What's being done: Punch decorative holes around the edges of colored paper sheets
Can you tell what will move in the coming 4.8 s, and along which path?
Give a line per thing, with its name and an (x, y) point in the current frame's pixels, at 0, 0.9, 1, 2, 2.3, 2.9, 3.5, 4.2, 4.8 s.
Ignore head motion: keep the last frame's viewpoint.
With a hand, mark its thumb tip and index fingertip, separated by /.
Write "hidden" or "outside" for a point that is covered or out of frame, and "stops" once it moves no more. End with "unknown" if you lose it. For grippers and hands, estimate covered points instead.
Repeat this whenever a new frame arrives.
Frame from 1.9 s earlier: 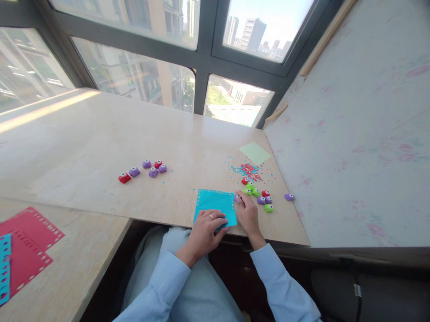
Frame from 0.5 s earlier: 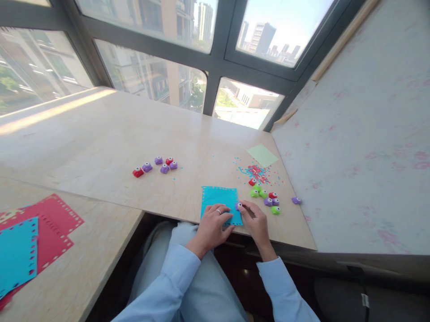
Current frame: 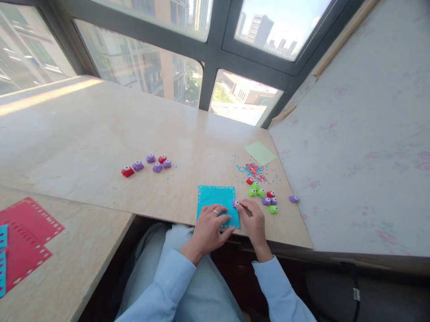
purple craft punch: (237, 205) (236, 206) (236, 205) (236, 205) (236, 206) (236, 207) (237, 206) (237, 206) (249, 194)
left hand: (233, 228)/(232, 221) (227, 222)/(231, 219) (227, 222)/(232, 219) (227, 224)/(233, 216) (227, 219)/(231, 214) (227, 218)/(232, 217) (227, 220)/(231, 219) (227, 217)/(230, 217) (227, 216)/(230, 216)
right hand: (238, 205)/(237, 203) (239, 208)/(238, 205) (239, 208)/(238, 205) (238, 206)/(238, 203) (243, 200)/(245, 198) (239, 205)/(241, 204) (237, 206)/(241, 206) (236, 203)/(242, 206) (249, 193)/(247, 191)

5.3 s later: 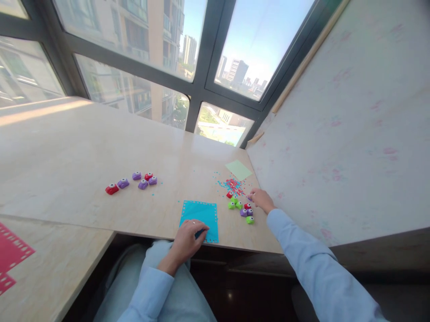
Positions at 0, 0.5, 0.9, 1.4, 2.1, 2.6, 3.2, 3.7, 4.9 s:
purple craft punch: (143, 185) (143, 185) (143, 185) (142, 186) (171, 215) (176, 215) (178, 215) stops
left hand: (206, 231)/(209, 231) (203, 229)/(206, 230) (177, 219)/(180, 217) (146, 190)/(140, 181) (169, 219)/(175, 212) (176, 219)/(181, 212) (178, 219)/(181, 212) (178, 219)/(182, 210) (180, 221)/(182, 214)
right hand: (250, 196)/(249, 197) (238, 199)/(235, 201) (210, 227)/(206, 226) (212, 227)/(209, 225) (212, 226)/(209, 225) (198, 237)/(197, 223) (198, 233)/(192, 223) (193, 237)/(185, 229) (187, 231)/(187, 215)

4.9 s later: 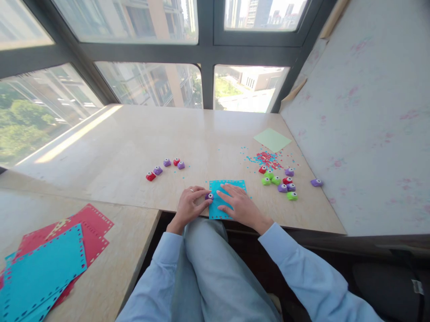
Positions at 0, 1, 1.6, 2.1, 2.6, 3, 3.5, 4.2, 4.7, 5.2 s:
left hand: (211, 200)/(212, 193) (212, 199)/(212, 192) (212, 200)/(212, 195) (211, 200)/(211, 194) (211, 199)/(210, 191) (207, 189)/(203, 191) (213, 189)/(199, 198) (215, 194)/(203, 198) (216, 196)/(202, 198) (215, 196)/(205, 196)
right hand: (220, 208)/(217, 194) (221, 210)/(219, 193) (221, 209)/(219, 193) (221, 209)/(219, 192) (225, 203)/(224, 185) (258, 190)/(253, 189) (258, 196)/(255, 194) stops

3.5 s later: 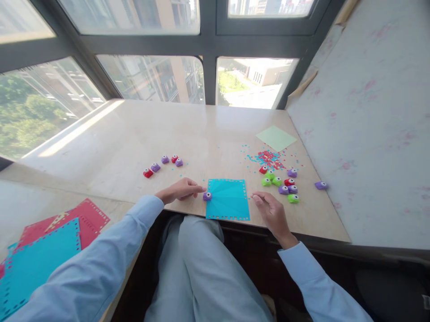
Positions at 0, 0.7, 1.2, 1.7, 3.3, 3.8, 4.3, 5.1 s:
left hand: (208, 189)/(195, 197) (211, 194)/(198, 197) (212, 196)/(198, 197) (211, 195)/(201, 195) (205, 198)/(204, 195) (205, 196)/(208, 192) unknown
right hand: (255, 197)/(253, 195) (254, 198)/(251, 197) (253, 198)/(251, 197) (253, 198)/(251, 197) (252, 198)/(251, 197) (252, 198)/(251, 197) (242, 206)/(238, 198) (244, 204)/(241, 196)

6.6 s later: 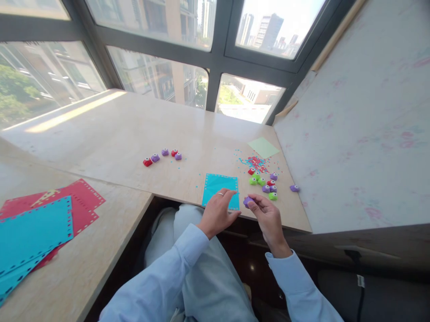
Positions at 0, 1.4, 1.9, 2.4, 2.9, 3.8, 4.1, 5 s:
purple craft punch: (248, 202) (244, 191) stops
left hand: (240, 211)/(238, 194) (233, 211)/(235, 208) (233, 210)/(235, 204) (233, 211)/(234, 206) (233, 211)/(234, 206) (231, 207)/(234, 205) (231, 204)/(234, 204) (234, 205)/(238, 204)
right hand: (249, 201)/(247, 196) (244, 190)/(242, 189) (244, 193)/(240, 190) (245, 194)/(241, 190) stops

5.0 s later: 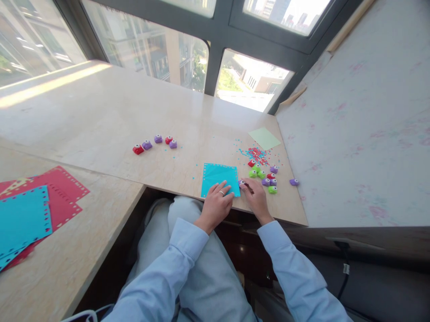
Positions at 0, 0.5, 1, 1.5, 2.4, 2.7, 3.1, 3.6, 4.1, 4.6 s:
left hand: (232, 198)/(236, 197) (231, 195)/(234, 194) (231, 196)/(234, 194) (232, 194)/(235, 193) (234, 200)/(237, 198) (232, 196)/(237, 194) (235, 202)/(239, 201) (238, 199)/(240, 197) (224, 180)/(225, 171) (223, 181)/(223, 171)

